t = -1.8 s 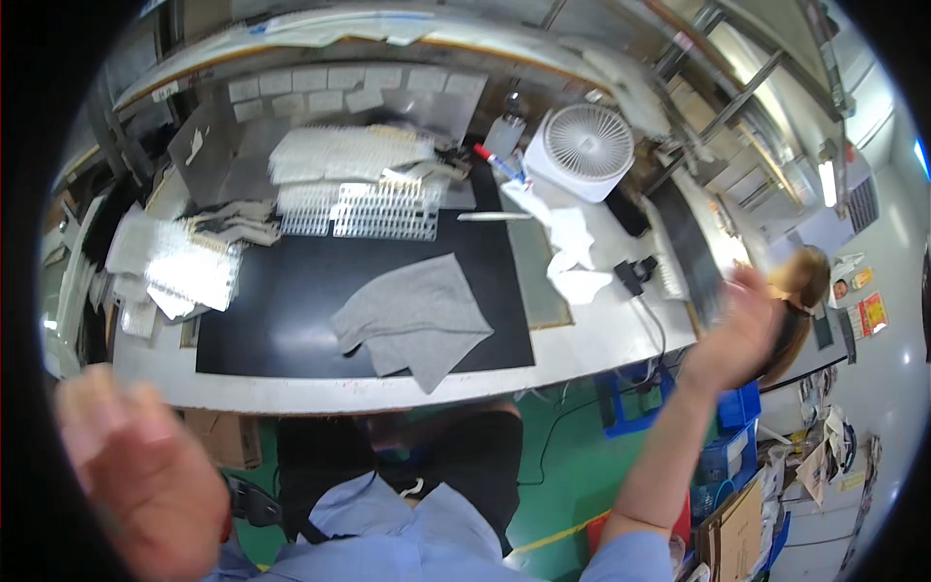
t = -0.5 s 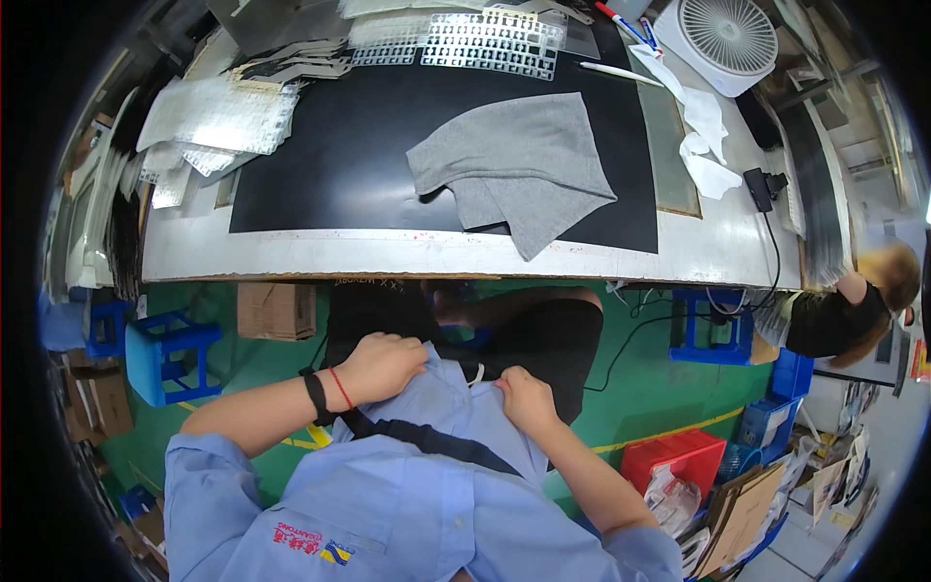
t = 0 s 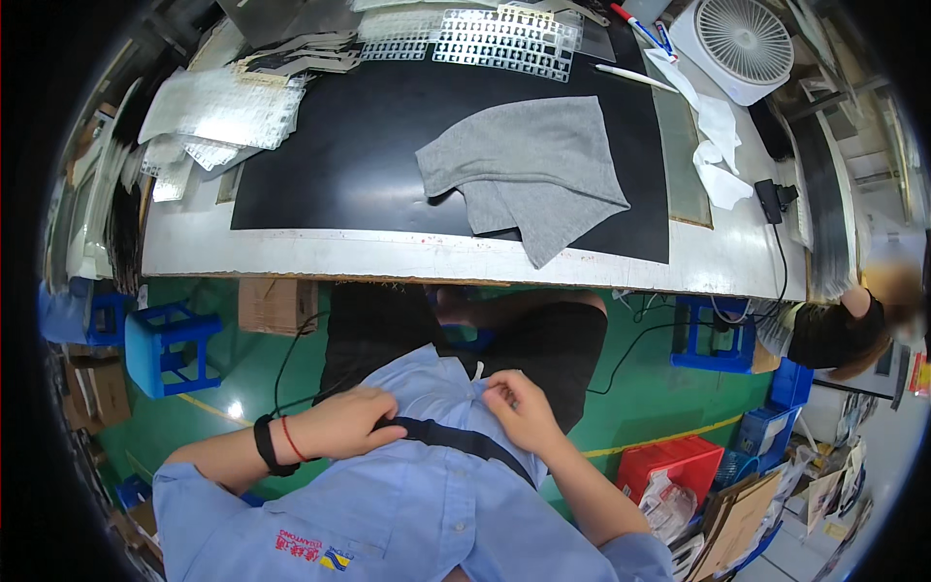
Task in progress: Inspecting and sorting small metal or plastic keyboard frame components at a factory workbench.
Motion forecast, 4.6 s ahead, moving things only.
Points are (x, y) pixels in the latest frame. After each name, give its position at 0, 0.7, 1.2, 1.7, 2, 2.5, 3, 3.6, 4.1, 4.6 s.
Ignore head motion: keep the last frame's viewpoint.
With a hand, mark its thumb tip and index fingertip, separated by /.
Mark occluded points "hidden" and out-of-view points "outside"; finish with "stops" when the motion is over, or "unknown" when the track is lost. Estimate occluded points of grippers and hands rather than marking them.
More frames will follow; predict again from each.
black wrist camera with strap: (772, 199) (772, 199) (772, 199) (772, 199) (772, 199) (768, 197) (663, 274) (622, 252) (615, 267) (609, 255)
left hand: (397, 434)/(385, 413) (355, 476)/(344, 477) (330, 476)/(338, 472) (333, 483)/(317, 487) (332, 419)/(345, 391) (503, 400)/(529, 383) (653, 305)/(662, 246) (614, 283)/(619, 227) (619, 303)/(619, 244) (608, 273)/(610, 226)
right hand: (482, 397)/(487, 386) (419, 382)/(429, 380) (517, 448)/(522, 445) (510, 420)/(514, 419) (678, 311)/(671, 316) (758, 197)/(777, 208) (628, 313)/(693, 257) (648, 305)/(650, 293) (674, 281)/(705, 264) (654, 267)/(722, 244)

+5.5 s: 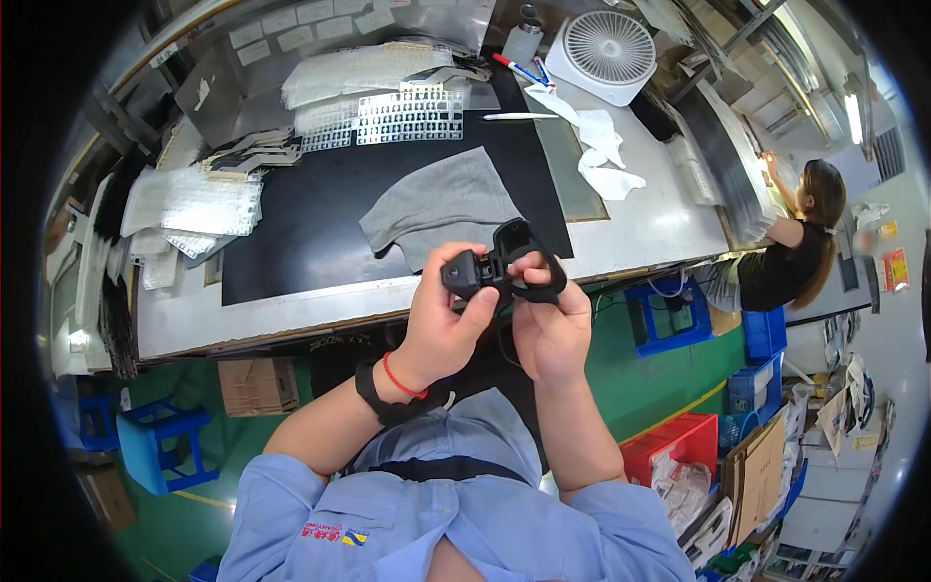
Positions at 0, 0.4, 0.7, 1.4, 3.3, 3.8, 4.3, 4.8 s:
black wrist camera with strap: (489, 271) (504, 305) (534, 335) hidden hidden hidden hidden hidden
left hand: (496, 297)/(480, 250) (508, 327)/(498, 287) (539, 351)/(536, 326) unknown
right hand: (524, 297)/(528, 267) (508, 269)/(544, 198) (611, 176)/(580, 139) (833, 457)/(889, 360) unknown

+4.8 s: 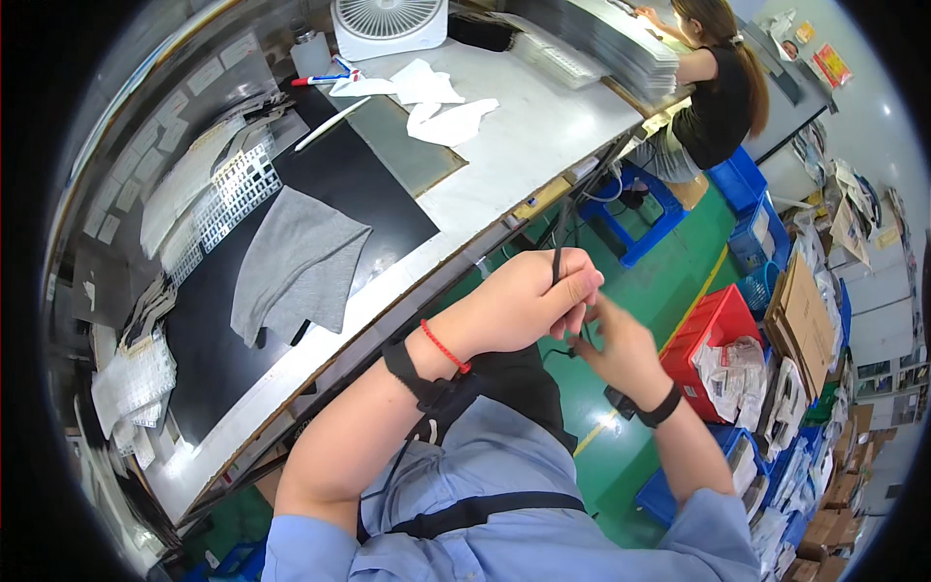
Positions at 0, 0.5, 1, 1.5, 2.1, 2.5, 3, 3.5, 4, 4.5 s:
left hand: (593, 270)/(583, 302) (576, 396)/(596, 311) (613, 393)/(614, 383) (590, 460)/(597, 454) (569, 515)/(570, 498) (566, 496)/(556, 477) (565, 492)/(579, 473) (566, 498)/(566, 479) (563, 517)/(556, 508) (570, 476)/(571, 454)
right hand: (575, 347)/(579, 314) (646, 340)/(645, 315) (640, 356)/(644, 334) (573, 510)/(568, 488) (574, 481)/(589, 480) (574, 493)/(582, 490) (571, 493)/(563, 498) (577, 487)/(569, 492) (602, 481)/(598, 483) (670, 387)/(669, 378)

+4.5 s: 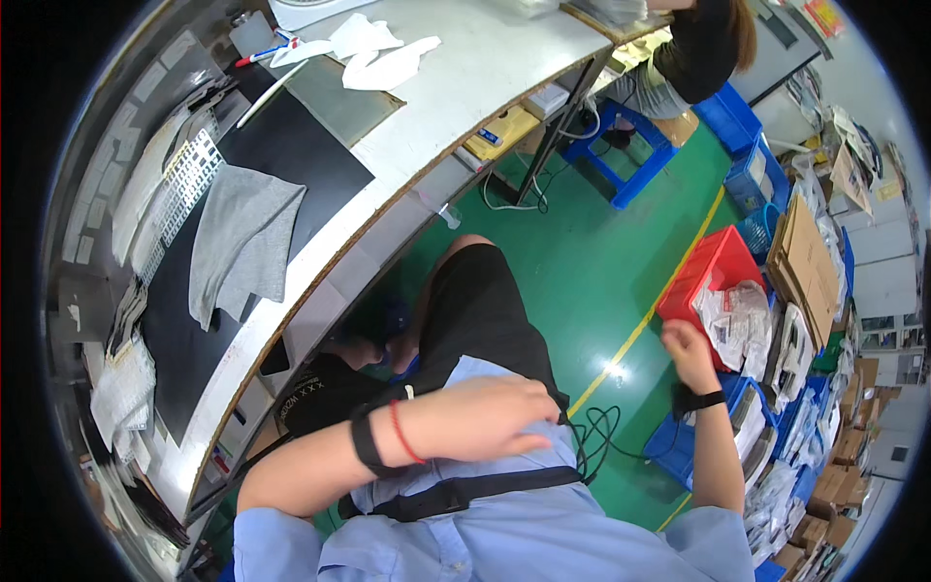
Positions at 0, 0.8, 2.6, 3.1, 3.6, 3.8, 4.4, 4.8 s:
left hand: (546, 446)/(548, 420) (178, 288)/(196, 221) (464, 510)/(490, 495) (459, 498)/(486, 475) (327, 317)/(316, 233) (342, 279)/(354, 244) (153, 237)/(179, 200) (103, 262)/(97, 249)

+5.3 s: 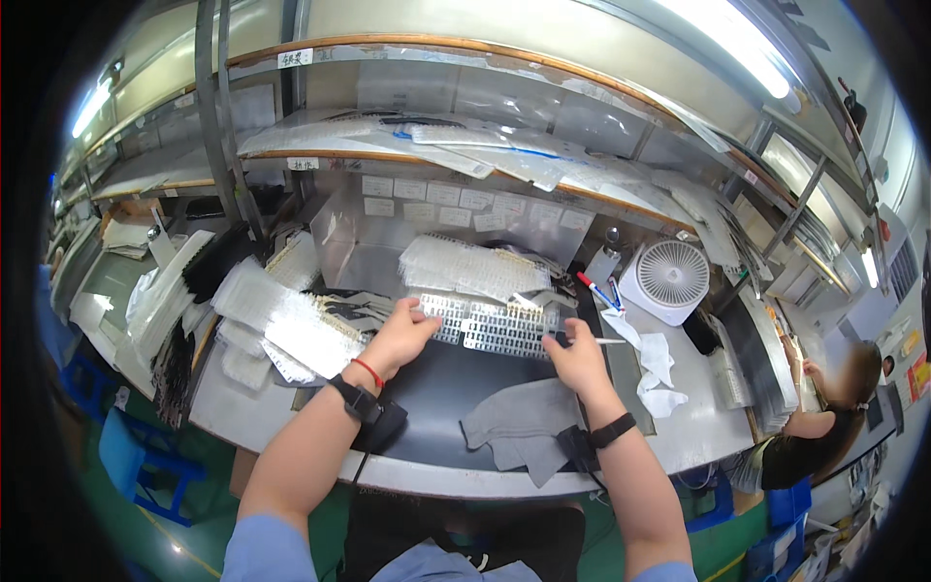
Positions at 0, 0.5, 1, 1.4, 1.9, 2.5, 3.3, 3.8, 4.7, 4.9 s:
gray cloth: (527, 425) (527, 425) (527, 425) (527, 425) (527, 425) (603, 431) (610, 441) stops
keyboard membrane sheet with ribbon cable: (490, 326) (497, 274) (494, 250) (479, 279) (453, 315) (481, 353) (480, 365) stops
left hand: (438, 319)/(420, 302) (421, 299)/(413, 290) (422, 300)/(425, 297) (437, 303)/(452, 297) (432, 308)/(449, 299) (456, 340)/(459, 328) (411, 303)/(412, 281) (513, 518)/(513, 513) (505, 531)/(514, 536) (500, 523)/(508, 530)
right hand: (545, 336)/(569, 317) (552, 285)/(561, 265) (547, 269)/(552, 262) (544, 293)/(547, 286) (530, 392)/(546, 351) (619, 448)/(626, 435) (582, 534)/(583, 516) (578, 476)/(584, 473) (541, 439)/(559, 429) (556, 462)/(575, 453)

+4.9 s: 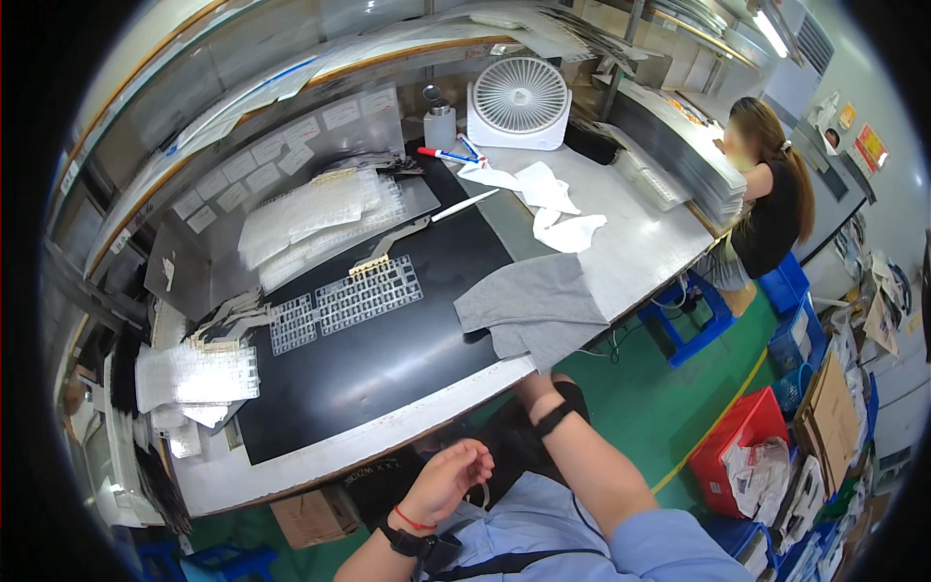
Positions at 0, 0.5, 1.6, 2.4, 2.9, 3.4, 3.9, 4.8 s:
clear and pink snack bag: hidden (530, 428) (537, 473) (536, 538) (542, 550) (522, 534) (522, 503) (522, 506)
left hand: (470, 449)/(483, 452) (468, 417)/(503, 420) (456, 466)/(504, 458) (481, 552)/(521, 558) (489, 556)/(516, 562) (454, 548)/(499, 530) (439, 480)/(495, 480) (445, 488)/(493, 472)
right hand: (512, 349)/(526, 329) (546, 456)/(562, 420) (570, 487)/(589, 441) (620, 578)/(627, 554) outside/(632, 567) (620, 576)/(616, 549) (573, 513)/(578, 460) (566, 508)/(571, 483)

